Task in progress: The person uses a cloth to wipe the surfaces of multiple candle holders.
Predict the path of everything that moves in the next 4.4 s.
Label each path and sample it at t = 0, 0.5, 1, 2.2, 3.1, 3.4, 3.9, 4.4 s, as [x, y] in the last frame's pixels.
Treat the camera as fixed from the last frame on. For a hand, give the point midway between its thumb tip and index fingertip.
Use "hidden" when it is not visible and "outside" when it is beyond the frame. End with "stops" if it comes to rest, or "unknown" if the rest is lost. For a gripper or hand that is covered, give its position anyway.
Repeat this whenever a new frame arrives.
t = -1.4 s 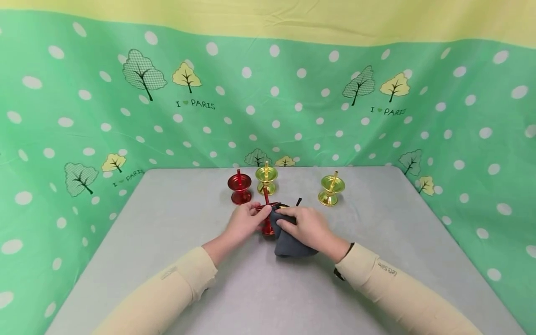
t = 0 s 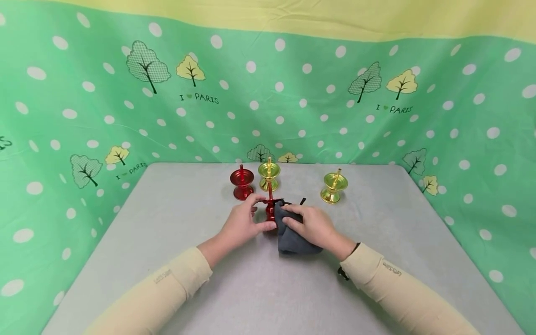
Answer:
left hand: [268, 213] [270, 213] [270, 212] [271, 212] [260, 215] [262, 218] [259, 218] [256, 219]

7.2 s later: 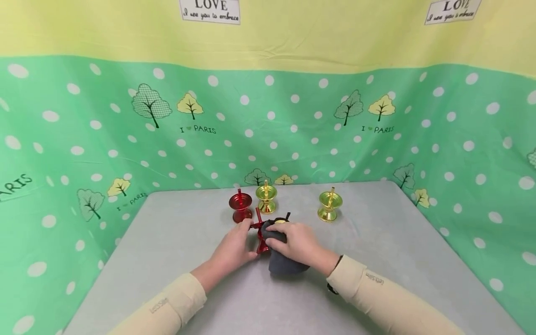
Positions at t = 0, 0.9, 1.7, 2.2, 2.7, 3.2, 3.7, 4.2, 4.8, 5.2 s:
red candle holder: [260, 235] [260, 236] [258, 237] [259, 238] [258, 239] [255, 239] [259, 239] [264, 242] [290, 219] [302, 201]
dark gray cloth: [282, 250] [282, 249] [277, 252] [278, 251] [277, 252] [276, 253] [281, 242] [283, 239] [331, 254] [349, 255]
left hand: [252, 241] [253, 241] [249, 242] [257, 241] [255, 242] [246, 244] [246, 243] [257, 244] [285, 222] [298, 200]
right hand: [263, 238] [264, 238] [260, 238] [263, 238] [261, 240] [260, 241] [267, 225] [269, 228] [318, 238] [335, 240]

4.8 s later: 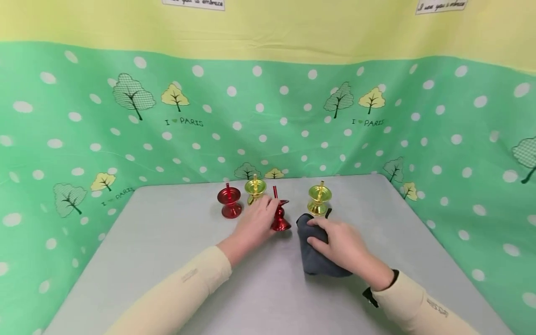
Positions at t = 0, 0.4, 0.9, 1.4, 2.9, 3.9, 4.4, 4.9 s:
red candle holder: [278, 214] [291, 195] stops
gold candle holder: [255, 190] [255, 190] [255, 190] [255, 191] [245, 232] [250, 232] [245, 229] [245, 238]
dark gray cloth: [318, 248] [336, 249] [335, 248] [329, 249] [302, 250] [272, 236] [316, 216] [275, 251]
left hand: [273, 217] [287, 195] [282, 213] [251, 190] [248, 234] [253, 236] [247, 229] [246, 228]
right hand: [305, 233] [322, 235] [322, 232] [316, 233] [286, 233] [252, 232] [301, 205] [257, 237]

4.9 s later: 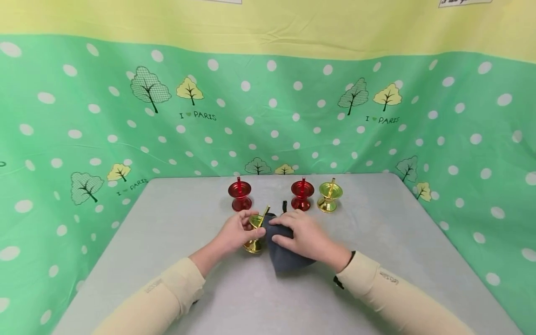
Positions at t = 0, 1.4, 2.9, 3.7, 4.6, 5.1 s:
dark gray cloth: [286, 247] [282, 239] [280, 243] [272, 243] [281, 242] [279, 247]
left hand: [257, 223] [253, 218] [254, 218] [248, 216] [249, 217] [258, 220]
right hand: [269, 232] [264, 228] [265, 230] [257, 229] [262, 229] [264, 231]

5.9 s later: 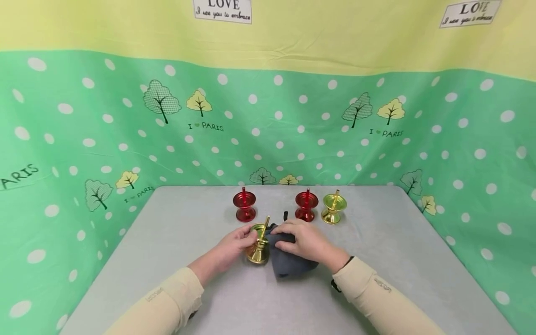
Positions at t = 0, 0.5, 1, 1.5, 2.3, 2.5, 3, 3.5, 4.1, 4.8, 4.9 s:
gold candle holder: [260, 244] [257, 239] [254, 240] [254, 236] [260, 240] [258, 239] [267, 219] stops
dark gray cloth: [288, 254] [283, 255] [284, 250] [281, 249] [284, 253] [283, 249] [289, 233] [289, 222] stops
left hand: [256, 230] [258, 229] [251, 227] [254, 230] [259, 231] [257, 228] [264, 224] [264, 221] [266, 221] stops
right hand: [271, 242] [267, 241] [267, 239] [266, 235] [270, 238] [269, 235] [280, 213] stops

